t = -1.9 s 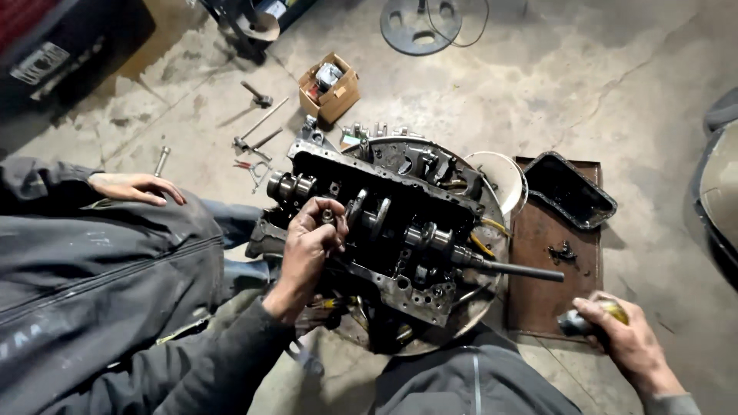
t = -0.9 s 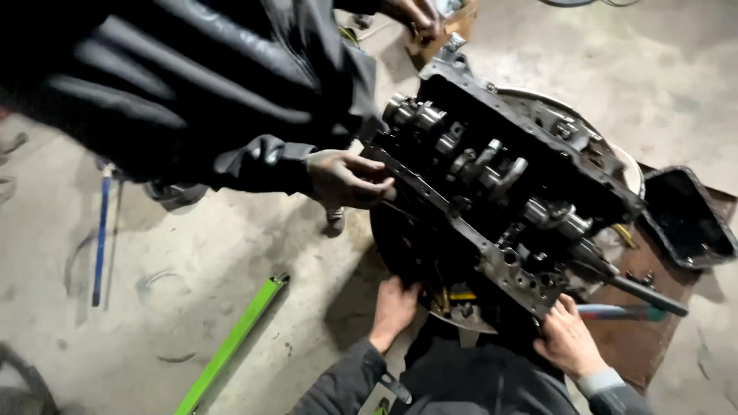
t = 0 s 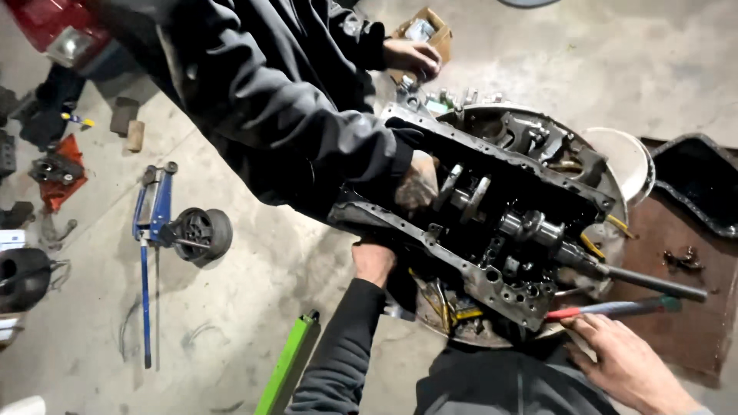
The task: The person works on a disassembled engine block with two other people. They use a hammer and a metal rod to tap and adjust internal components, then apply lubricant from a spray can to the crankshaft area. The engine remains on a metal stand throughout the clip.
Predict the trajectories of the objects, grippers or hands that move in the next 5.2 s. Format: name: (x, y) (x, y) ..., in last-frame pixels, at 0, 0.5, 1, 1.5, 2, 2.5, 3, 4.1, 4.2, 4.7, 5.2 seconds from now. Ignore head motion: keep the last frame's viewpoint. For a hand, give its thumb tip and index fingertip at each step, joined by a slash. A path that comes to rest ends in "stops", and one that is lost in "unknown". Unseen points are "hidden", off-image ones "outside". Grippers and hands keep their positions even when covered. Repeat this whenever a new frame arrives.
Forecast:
left hand: (390, 246)/(388, 241) (404, 287)/(392, 279) (418, 229)/(416, 205) (416, 201)/(434, 185) (417, 202)/(438, 183) (420, 203)/(438, 185) (418, 204)/(437, 185) (386, 144)/(363, 157) (385, 145)/(363, 156) (385, 149)/(363, 156) (383, 150)/(360, 162)
right hand: (571, 351)/(566, 317) (608, 344)/(605, 316) (600, 322)/(601, 305) (625, 351)/(627, 334) (623, 353)/(629, 338) (626, 360)/(635, 351) (604, 329)/(607, 312) (580, 267)/(588, 262) (586, 268)/(594, 262) (590, 273)/(603, 278) (588, 274)/(607, 272)

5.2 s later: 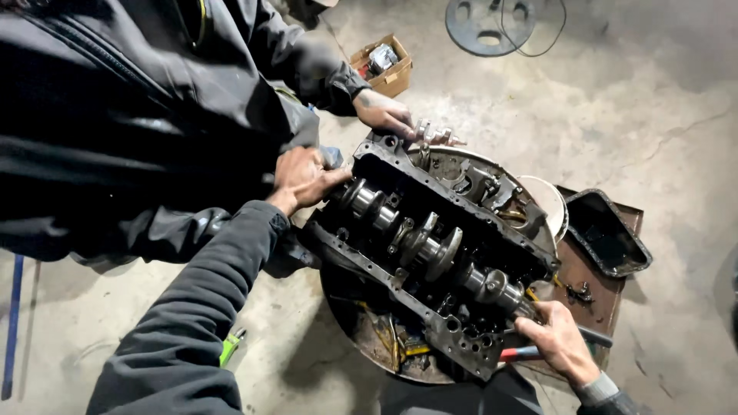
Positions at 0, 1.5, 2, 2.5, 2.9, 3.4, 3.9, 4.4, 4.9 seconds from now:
steel crankshaft: (430, 248) (433, 242) (434, 241) (435, 239) (430, 239) (435, 226) (438, 245) stops
left hand: (349, 172)/(321, 179) (354, 165)/(338, 171) (354, 162)/(332, 167) (355, 169)/(334, 169) (356, 167)/(328, 172) (354, 165)/(334, 164) (361, 167)/(339, 167) (357, 166)/(341, 165) (361, 166)/(340, 160)
right hand: (524, 321)/(537, 319) (518, 321)/(526, 322) (520, 323)/(529, 322) (517, 325)/(526, 326) (517, 326)/(523, 316) (522, 325)/(532, 329) (517, 330)/(527, 335) (518, 329)/(527, 332) (520, 329)/(521, 322)

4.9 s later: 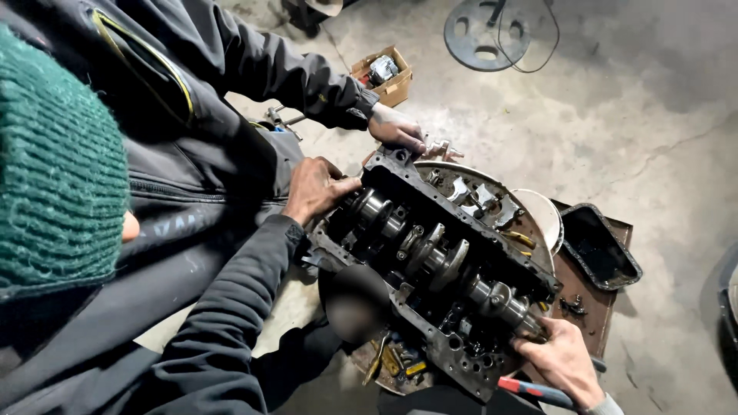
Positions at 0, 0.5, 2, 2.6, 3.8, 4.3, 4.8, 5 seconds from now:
hammer with red and blue handle and yellow-marked head: (521, 387) (521, 387) (521, 387) outside hidden hidden (645, 207) (556, 282)
long flat screwdriver with yellow handle: hidden hidden hidden hidden (429, 194) (429, 194) (429, 194) (418, 209)
left hand: (358, 182)/(337, 175) (356, 183)/(335, 180) (354, 322)/(345, 324) (355, 355)/(349, 347) (375, 396)/(368, 388) (374, 395)/(369, 389) (194, 352)/(135, 362) (218, 256)/(146, 204)
right hand: (519, 343)/(521, 335) (516, 340)/(521, 331) (498, 375)/(498, 352) (516, 406)/(517, 383) unknown

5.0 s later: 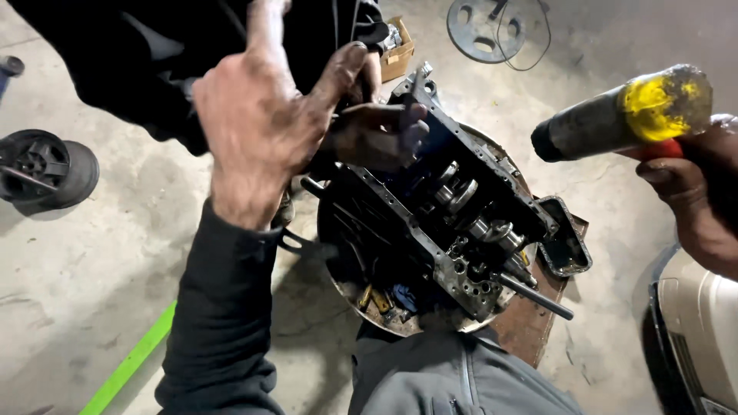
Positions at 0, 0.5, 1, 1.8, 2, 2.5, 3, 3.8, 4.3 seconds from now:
hammer with red and blue handle and yellow-marked head: (634, 118) (631, 150) (551, 138) (537, 133) (502, 141) (483, 107) (466, 148) (470, 164) (564, 99)
long flat screwdriver with yellow handle: (472, 125) (440, 155) (428, 166) (410, 183) (409, 188) hidden hidden hidden hidden
left hand: (356, 73)/(299, 17) (474, 166)/(441, 174) (453, 181)/(446, 177) (441, 183)/(428, 179) (451, 184)/(433, 183) (439, 184)/(465, 165) (457, 185)/(447, 179) (450, 181)/(455, 157) (477, 141)/(459, 150)
right hand: (655, 153)/(631, 136) (653, 186)/(649, 167) (609, 169)/(615, 125) (573, 178)/(576, 152) (561, 183)/(569, 155) (563, 172)/(572, 120) (536, 195)/(549, 180) (538, 209)/(552, 185) (622, 162)/(611, 143)

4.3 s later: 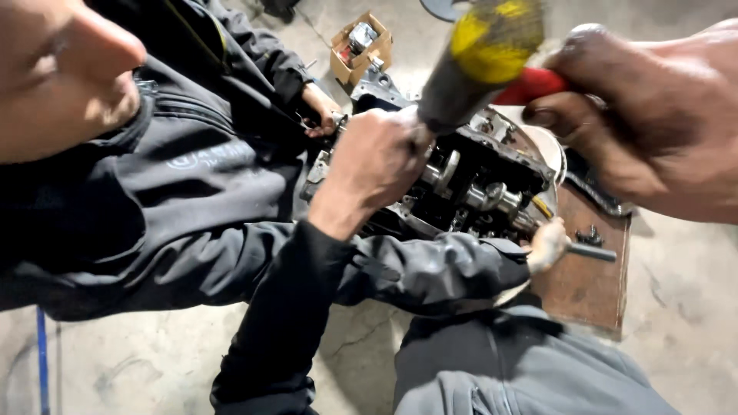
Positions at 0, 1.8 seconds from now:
left hand: (424, 133)/(413, 147) (380, 180)/(387, 201)

